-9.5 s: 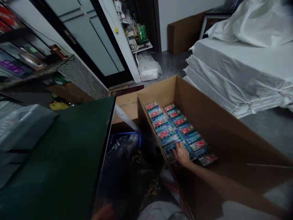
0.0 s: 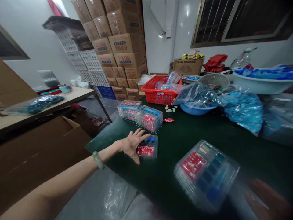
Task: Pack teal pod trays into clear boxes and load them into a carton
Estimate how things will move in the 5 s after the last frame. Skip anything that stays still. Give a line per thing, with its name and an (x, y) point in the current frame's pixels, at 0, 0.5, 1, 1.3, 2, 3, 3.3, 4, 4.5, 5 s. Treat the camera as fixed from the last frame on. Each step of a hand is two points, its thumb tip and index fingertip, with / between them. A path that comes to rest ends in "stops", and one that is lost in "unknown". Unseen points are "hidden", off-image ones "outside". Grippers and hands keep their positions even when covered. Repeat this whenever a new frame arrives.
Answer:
single clear teal pod tray: (146, 147) (156, 140) (245, 152) (228, 162) (210, 126) (213, 164) (208, 161) stops
stack of clear teal pod trays: (149, 119) (149, 119) (149, 119) (149, 119) (149, 119) (149, 119) (149, 119) (149, 119) (147, 119) (139, 130)
left hand: (137, 163)/(151, 134) (150, 153)/(157, 127) (235, 184)/(226, 124) (230, 145)/(212, 113) (198, 136)/(203, 135) (220, 145)/(216, 142) (213, 146)/(206, 141) (133, 115)/(132, 115) (134, 116)/(135, 122) (136, 120)/(137, 123)

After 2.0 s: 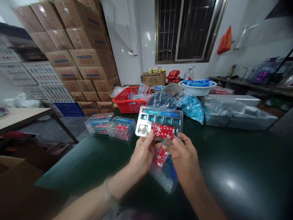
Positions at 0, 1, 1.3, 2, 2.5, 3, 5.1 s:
single clear teal pod tray: (159, 123) (171, 152) (168, 151) stops
stack of clear teal pod trays: (121, 129) (121, 129) (121, 129) (121, 129) (121, 131) (112, 144) (110, 153)
left hand: (154, 133)/(158, 131) (173, 136)/(173, 135) (172, 139)/(169, 137) (103, 129)/(103, 130) (105, 131)/(108, 137) (108, 134)/(110, 138) (98, 151)/(98, 158)
right hand: (176, 137)/(177, 132) (206, 168)/(204, 165) (203, 169)/(202, 167) (163, 123)/(167, 121) (126, 119)/(129, 122) (118, 134)/(122, 144) (115, 141)/(122, 142)

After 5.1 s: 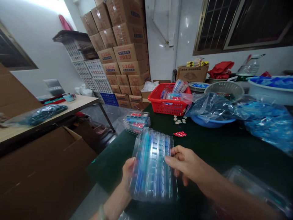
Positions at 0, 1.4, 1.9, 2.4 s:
stack of clear teal pod trays: (153, 166) (207, 142) hidden hidden
left hand: (140, 158)/(140, 167) (199, 135)/(193, 117) unknown
right hand: (164, 157)/(169, 157) (273, 158)/(234, 113) unknown

